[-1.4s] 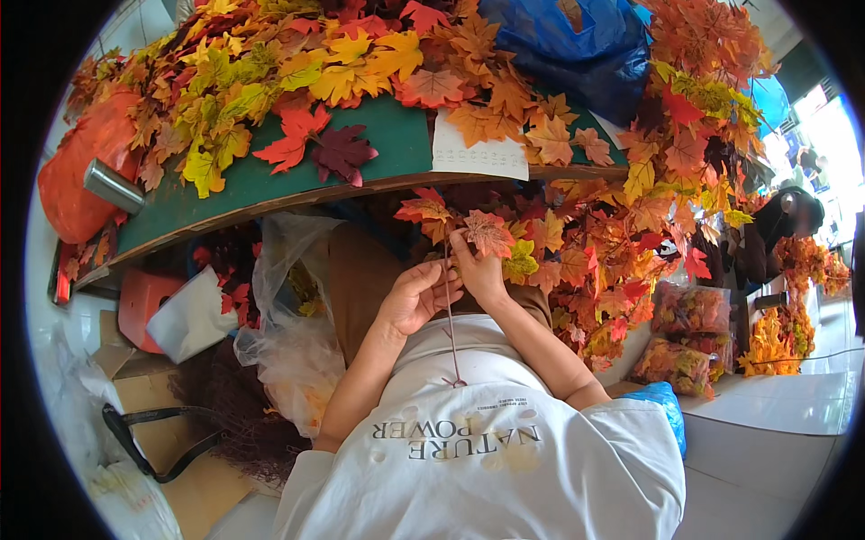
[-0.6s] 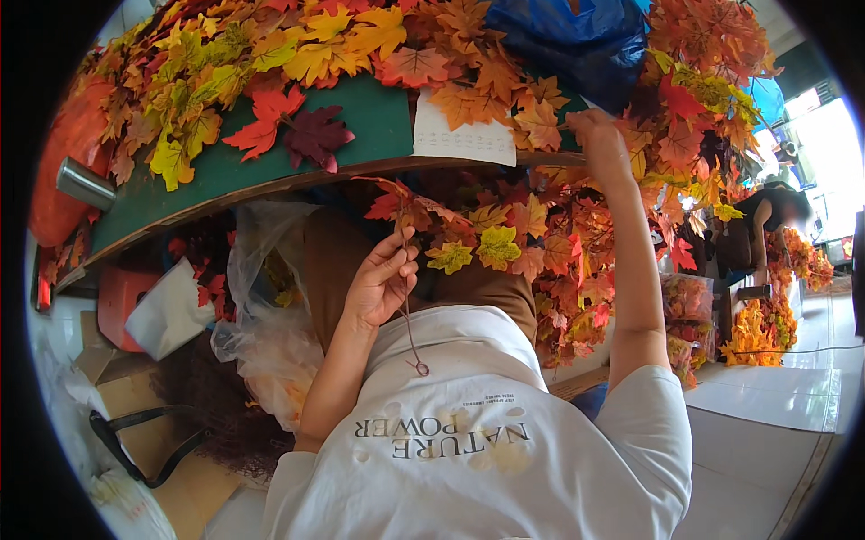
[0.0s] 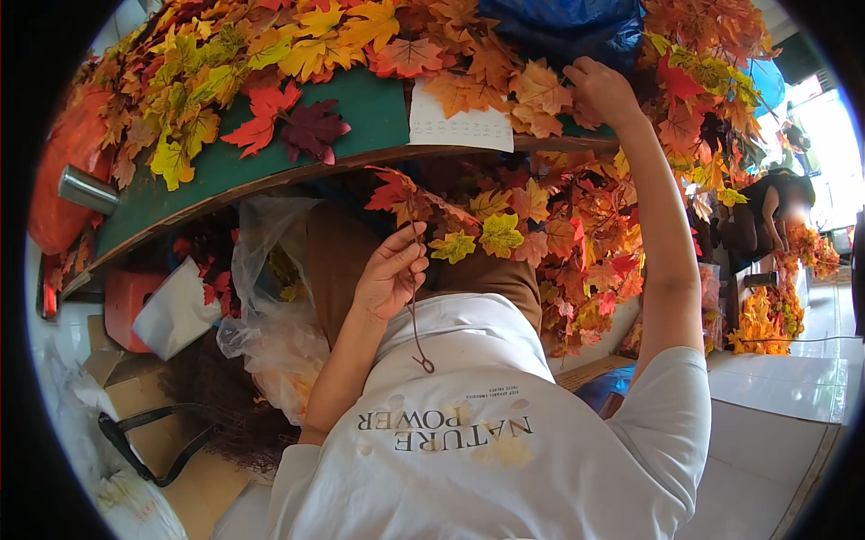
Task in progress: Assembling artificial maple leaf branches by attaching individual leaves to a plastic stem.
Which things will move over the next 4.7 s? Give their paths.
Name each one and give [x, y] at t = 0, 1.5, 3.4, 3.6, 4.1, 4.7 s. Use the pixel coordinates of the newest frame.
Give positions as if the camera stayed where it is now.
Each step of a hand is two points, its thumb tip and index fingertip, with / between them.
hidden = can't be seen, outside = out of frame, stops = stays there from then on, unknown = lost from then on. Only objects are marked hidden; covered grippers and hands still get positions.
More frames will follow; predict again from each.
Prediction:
maple leaf garland on brown stem: [457, 223] [408, 214] [415, 213] stops
pale orange maple leaf sprig: [581, 105] [470, 222] [459, 226] [458, 220] [457, 225] [413, 205]
left hand: [410, 247]/[419, 223] [436, 250]/[422, 226] [434, 244]/[437, 229] [435, 243]/[439, 228] [436, 245]/[441, 228] [404, 245]/[419, 246]
right hand: [584, 81]/[570, 66] [453, 226]/[442, 230] [456, 233]/[447, 239] [456, 234]/[447, 238] [458, 236]/[448, 244] [428, 216]/[424, 229]

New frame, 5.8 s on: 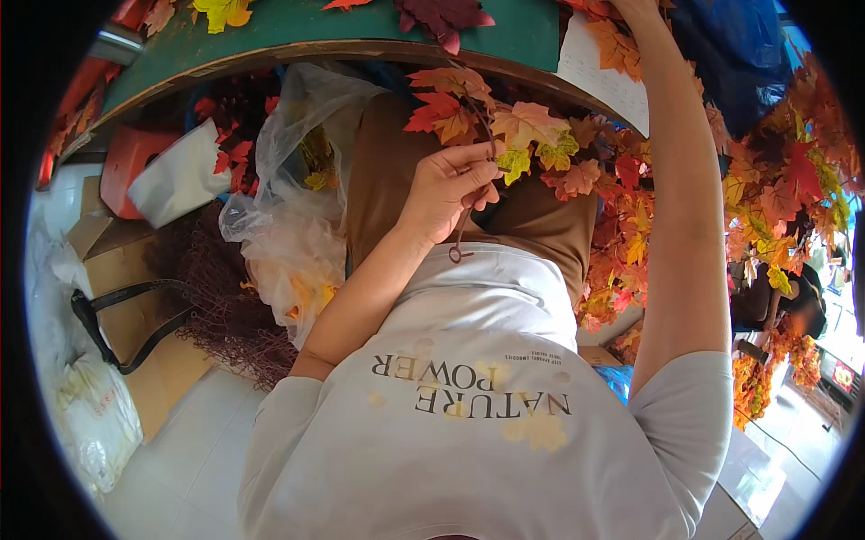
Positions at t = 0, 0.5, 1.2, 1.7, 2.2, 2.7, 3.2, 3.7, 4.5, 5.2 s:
maple leaf garland on brown stem: [497, 135] [505, 144] [501, 122] [502, 113] [517, 116] [514, 116] [515, 120] stops
pale orange maple leaf sprig: [527, 126] [504, 151] [512, 115] [516, 94] hidden hidden hidden hidden hidden hidden
red-orange maple leaf sprig: [601, 7] [634, 2] [596, 30] [612, 135] [564, 123] [556, 126] [573, 128] [564, 122] [564, 121] [566, 130]
orange maple leaf sprig: [616, 49] [627, 53] [601, 59] [580, 65] stops
left hand: [491, 167]/[499, 147] [486, 181]/[484, 176] [501, 118]/[497, 120] [500, 123]/[500, 115] [539, 160]/[532, 135] [539, 159]/[531, 133] [543, 162]/[534, 134] [546, 164]/[537, 138] stops
right hand: outside outside [569, 45]/[564, 43] [600, 147]/[598, 143] [560, 146]/[559, 145] [554, 150]/[551, 148] [559, 153]/[547, 145] [560, 156]/[548, 157] [559, 158]/[547, 159] [552, 161]/[547, 161]

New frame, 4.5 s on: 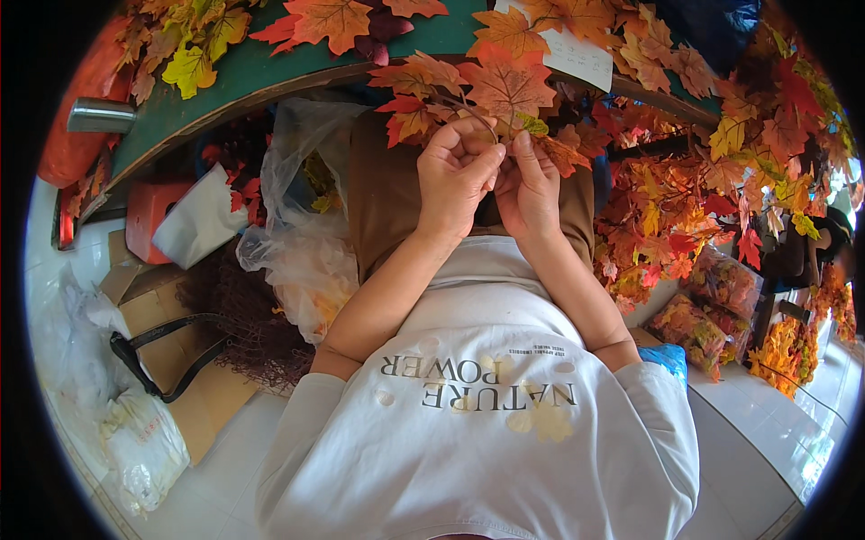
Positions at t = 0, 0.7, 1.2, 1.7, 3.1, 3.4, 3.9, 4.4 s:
maple leaf garland on brown stem: [473, 111] [474, 109] [477, 117] [482, 128] [467, 112] [470, 119] stops
red-orange maple leaf sprig: [520, 97] [525, 106] [514, 110] [477, 137] hidden hidden hidden hidden
red-orange two-leaf maple sprig: [358, 16] [358, 16] [358, 16] [358, 16] [515, 121] [491, 113] stops
left hand: [504, 146]/[493, 122] [499, 148]/[491, 125] [488, 158]/[492, 136] [443, 169]/[450, 171] [461, 166]/[449, 141] [472, 168]/[458, 146] [473, 168]/[460, 146] [476, 168]/[465, 148]
right hand: [525, 136]/[513, 140] [517, 141]/[513, 142] [508, 138]/[507, 132] [471, 159]/[473, 166] [501, 149]/[503, 133] [499, 144]/[490, 133] [496, 150]/[490, 140] [497, 153]/[491, 144]

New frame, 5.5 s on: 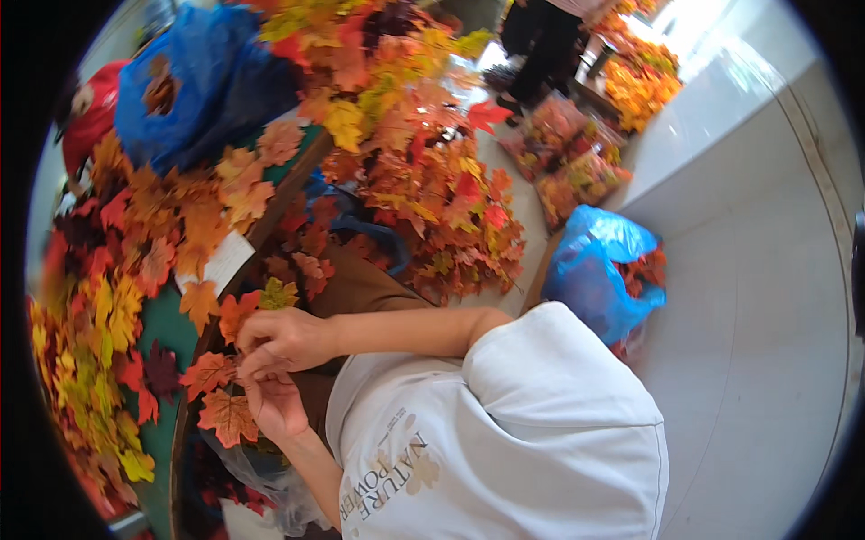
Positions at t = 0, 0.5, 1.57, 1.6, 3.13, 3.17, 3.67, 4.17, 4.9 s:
maple leaf garland on brown stem: [250, 331] [278, 313] [366, 72] [382, 51] [299, 80] [281, 91] [363, 128] [352, 176] [442, 163]
red-orange two-leaf maple sprig: [227, 351] [227, 330] hidden hidden hidden hidden hidden hidden hidden
left hand: [245, 376]/[245, 358] [251, 342]/[261, 339] [379, 428]/[382, 393] [357, 413]/[358, 384] [291, 323]/[261, 317] [293, 316]/[257, 305] [313, 323]/[304, 310] [268, 334]/[260, 326] [341, 261]/[313, 231]
right hand: [262, 372]/[241, 370] [531, 212]/[541, 199] outside outside outside outside [305, 251]/[291, 245] [338, 208]/[325, 208] [622, 34]/[617, 24]

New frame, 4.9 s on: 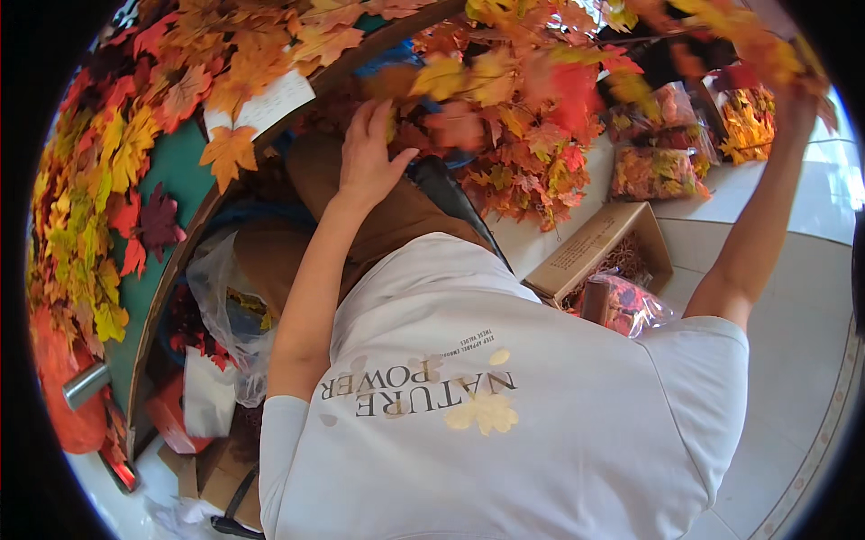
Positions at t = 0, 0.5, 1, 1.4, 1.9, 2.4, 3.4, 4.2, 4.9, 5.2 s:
maple leaf garland on brown stem: [568, 81] [561, 99] [554, 119] hidden hidden hidden hidden hidden hidden hidden
bare brown plastic stem: hidden hidden hidden hidden hidden [384, 454] [166, 385] [277, 415] [462, 422] [363, 356]
left hand: [409, 143]/[388, 102] [385, 218]/[382, 170] [234, 377]/[230, 370] [341, 433]/[341, 433] [379, 391]/[387, 401] [372, 466]/[370, 465] [211, 438]/[214, 436] [231, 441]/[228, 435] [192, 459]/[190, 450] [199, 447]/[208, 446]

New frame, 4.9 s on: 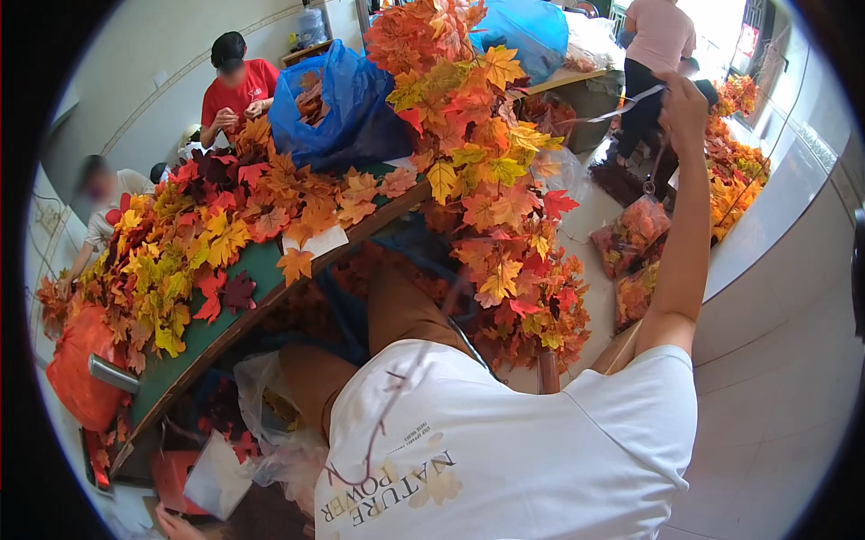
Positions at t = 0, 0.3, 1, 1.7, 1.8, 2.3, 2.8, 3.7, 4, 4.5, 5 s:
bare brown plastic stem: [426, 351] [372, 323] [335, 396] [404, 372] [398, 374] [394, 377] [323, 375] [325, 353] [299, 364] [283, 358] [289, 360]
left hand: [157, 498]/[159, 491] [179, 467]/[188, 473] [269, 443]/[259, 425] [343, 467]/[330, 438] [338, 455]/[319, 430] [323, 443]/[312, 431] [336, 395]/[326, 388] [274, 311]/[275, 302] [243, 340]/[240, 335] [249, 344]/[249, 339] [257, 343]/[256, 337]
right hand: [670, 75]/[659, 68] [513, 83]/[482, 88] [306, 256]/[289, 264] [683, 194]/[690, 205] [684, 207]/[690, 214] [495, 253]/[480, 240] [231, 380]/[239, 393] [291, 323]/[289, 334] [282, 276]/[280, 278] [272, 224]/[260, 217] [271, 222]/[270, 221]

